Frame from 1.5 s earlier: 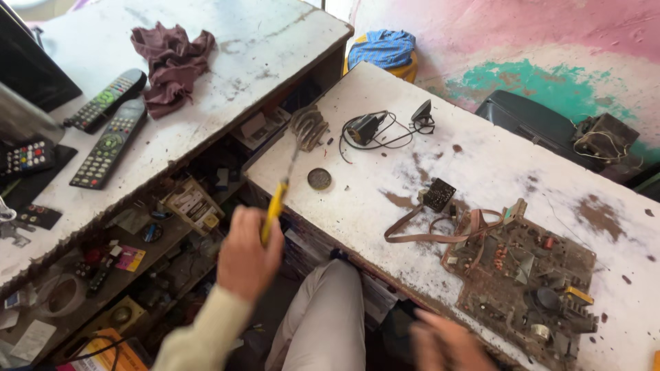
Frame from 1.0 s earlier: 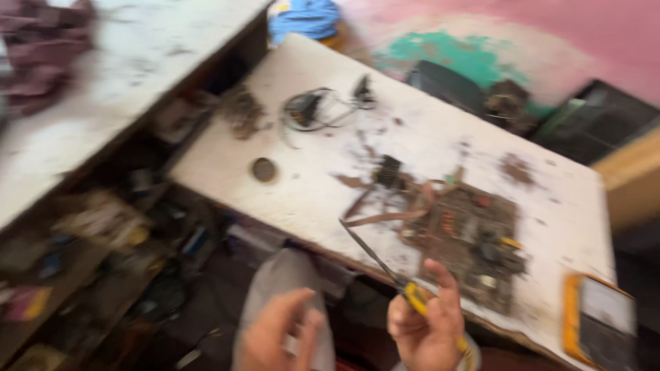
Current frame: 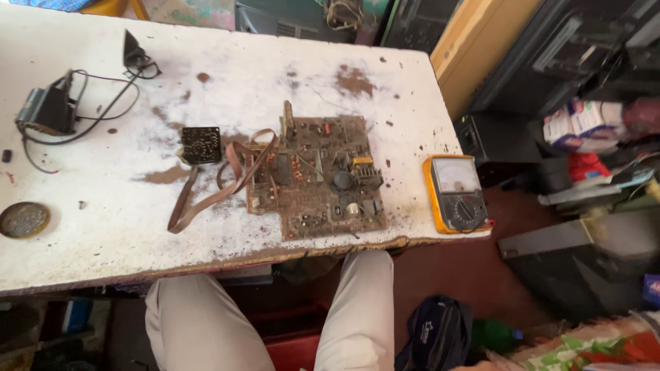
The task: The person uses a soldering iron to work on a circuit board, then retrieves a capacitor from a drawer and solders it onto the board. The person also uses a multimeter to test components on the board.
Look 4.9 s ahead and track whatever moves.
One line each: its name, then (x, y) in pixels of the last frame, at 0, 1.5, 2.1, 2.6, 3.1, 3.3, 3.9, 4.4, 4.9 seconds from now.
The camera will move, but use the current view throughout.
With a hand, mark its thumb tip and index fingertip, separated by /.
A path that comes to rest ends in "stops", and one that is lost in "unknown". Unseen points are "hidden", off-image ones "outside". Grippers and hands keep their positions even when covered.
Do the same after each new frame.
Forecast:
wooden tool drawer: hidden (224, 255) (248, 290) (239, 291) stops
curved black plastic tool: hidden hidden (244, 298) (245, 278) (294, 263) (280, 268) (267, 274) stops
left hand: outside/(285, 356) outside outside outside outside outside outside outside outside
right hand: (520, 359)/(480, 367) (240, 251)/(250, 237) (267, 336)/(275, 327) (242, 309)/(250, 284) (278, 276)/(280, 262) (265, 282)/(280, 261) (194, 288)/(195, 278) (197, 283)/(199, 262) (212, 254)/(219, 242)

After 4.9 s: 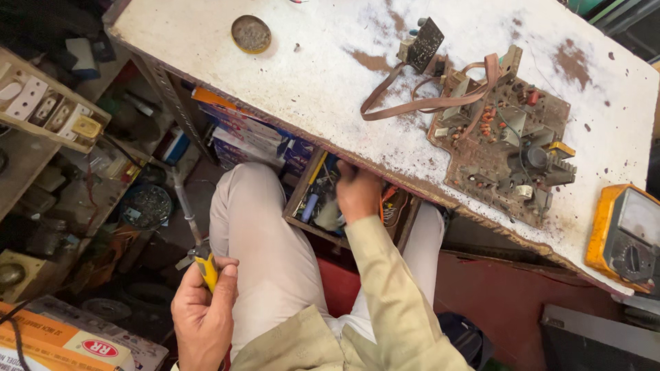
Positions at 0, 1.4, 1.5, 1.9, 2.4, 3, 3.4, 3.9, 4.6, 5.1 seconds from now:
yellow-handled soldering iron: (202, 251) (245, 240) (249, 242) (244, 240) (245, 243) (312, 243) (412, 260) (394, 239) (396, 227) (395, 231)
flat metal file: hidden (395, 281) (357, 274) (344, 234) (378, 251) (417, 270) (442, 283) (469, 269) (463, 221) (467, 201)
left hand: (233, 270)/(234, 265) (270, 264)/(271, 259) (272, 266)/(274, 260) (266, 263)/(267, 258) (265, 265)/(265, 261) (315, 266)/(313, 246) (410, 276)/(399, 269) (390, 250)/(386, 240) (391, 237)/(395, 218) (386, 240)/(397, 216)
right hand: (342, 163)/(351, 156) (366, 281)/(379, 278) (355, 274)/(369, 259) (360, 226)/(363, 205) (413, 184)/(419, 177) (406, 153)/(413, 152) (453, 282)/(433, 283) (471, 286)/(474, 260) (458, 236)/(468, 221) (461, 231)/(469, 218)

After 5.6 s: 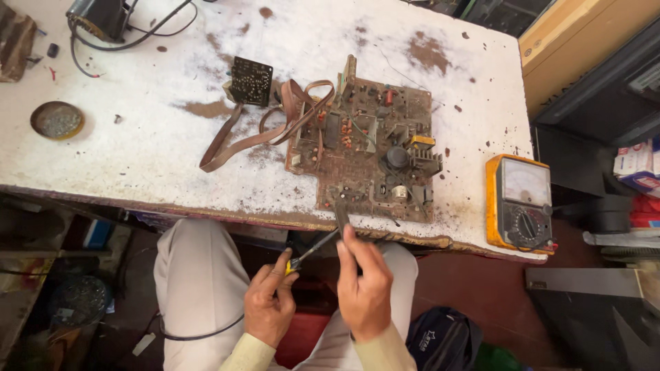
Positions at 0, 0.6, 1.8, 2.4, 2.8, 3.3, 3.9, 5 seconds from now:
yellow-handled soldering iron: (294, 264) (293, 265) (297, 260) (298, 261) (298, 260) (296, 259) (132, 308) (216, 138)
flat metal file: (342, 221) (371, 255) (343, 241) (339, 224) (335, 207) (358, 287) hidden hidden
left hand: (285, 276)/(289, 248) (289, 277)/(290, 252) (292, 272)/(293, 246) (294, 270)/(295, 246) (294, 269)/(295, 246) (295, 267)/(295, 247) (151, 317)/(146, 302) (32, 126)/outside
right hand: (341, 244)/(346, 229) (372, 280)/(376, 260) (340, 251)/(344, 238) (338, 248)/(343, 234) (338, 249)/(341, 236) (352, 297)/(363, 280) (261, 160)/(266, 152) (244, 147)/(235, 130)

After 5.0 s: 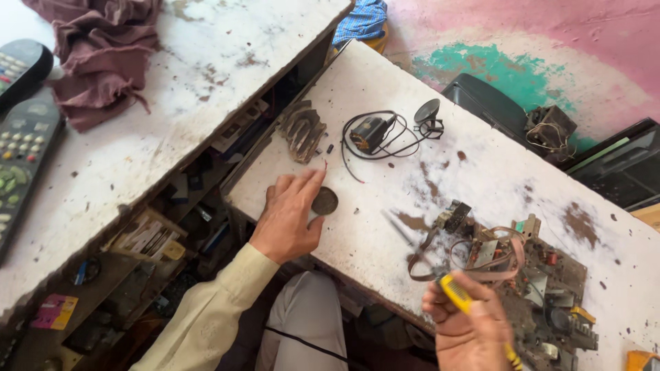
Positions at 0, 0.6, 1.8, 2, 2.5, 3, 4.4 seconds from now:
yellow-handled soldering iron: (441, 277) (370, 265) (364, 265) (363, 265) (366, 265) (368, 264) (402, 293)
round metal flux tin: (324, 201) (318, 218) stops
left hand: (318, 219)/(318, 170) (328, 237)/(310, 204) (316, 239)/(305, 207) stops
right hand: (471, 299)/(460, 278) (376, 272)/(375, 262) (373, 270)/(370, 257) (372, 269)/(369, 257) (372, 268)/(371, 256) (379, 266)/(374, 259) (424, 293)/(412, 303)

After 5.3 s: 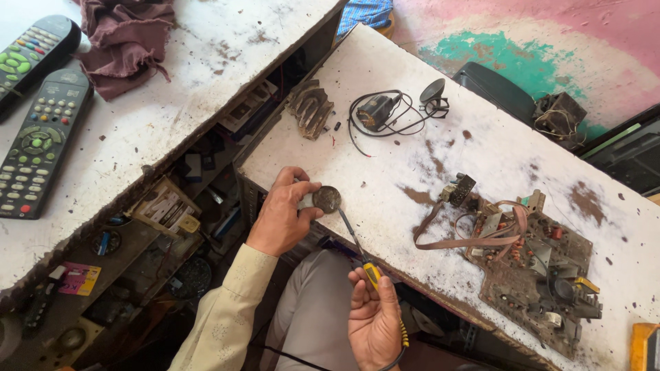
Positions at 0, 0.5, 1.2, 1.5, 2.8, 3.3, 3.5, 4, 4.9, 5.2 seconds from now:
yellow-handled soldering iron: (366, 265) (364, 265) outside outside outside outside outside outside (541, 346) (551, 351)
large circuit board: (534, 268) (534, 268) (534, 268) (534, 268) (546, 278) (618, 236) (552, 229) (484, 239) (492, 286) (487, 286)
small square circuit board with ribbon cable: (460, 190) (460, 190) (460, 190) (460, 190) (460, 190) (468, 201) (453, 192) hidden hidden hidden
round metal flux tin: (326, 199) (326, 199) (311, 197) stops
left hand: (319, 213)/(319, 187) (320, 213)/(319, 188) (338, 230)/(335, 200) outside/(558, 370) (582, 311)/(616, 314) (617, 250)/(632, 245) (534, 245)/(535, 239) (435, 275)/(457, 258) (427, 328)/(449, 306) (419, 308)/(445, 306)
right hand: (386, 279)/(370, 272) (383, 282)/(373, 272) outside outside outside outside outside outside outside/(540, 359) outside/(545, 364)

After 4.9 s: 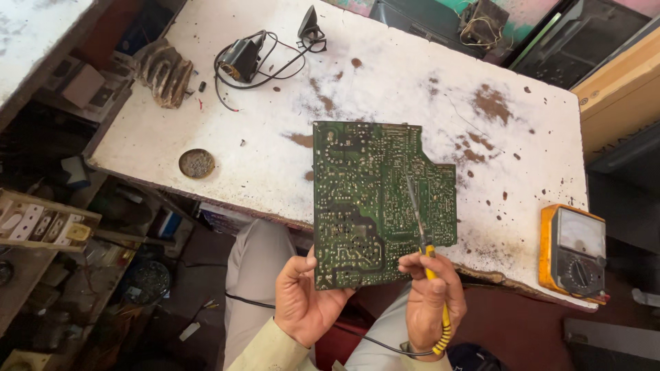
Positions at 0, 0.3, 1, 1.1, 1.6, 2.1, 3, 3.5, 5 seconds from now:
yellow-handled soldering iron: (426, 245) (434, 247) (424, 257) (425, 258) (426, 258) (456, 259) (522, 252) (526, 248) (446, 242)
large circuit board: (379, 203) (378, 204) (373, 208) (374, 208) (377, 207) (409, 198) (498, 168) (500, 161) (413, 186)
left hand: (312, 258)/(338, 232) (309, 242)/(336, 234) (306, 247)/(332, 237) (305, 246)/(328, 237) (311, 246)/(337, 237) (342, 241)/(363, 224) (514, 247)/(481, 215) (524, 236)/(477, 203) (344, 232)/(372, 203)
right hand: (440, 284)/(428, 257) (446, 288)/(433, 260) (427, 295)/(419, 270) (427, 293)/(418, 272) (428, 294)/(419, 271) (440, 298)/(437, 270) (518, 274)/(499, 258) (516, 276)/(500, 258) (414, 260)/(427, 247)

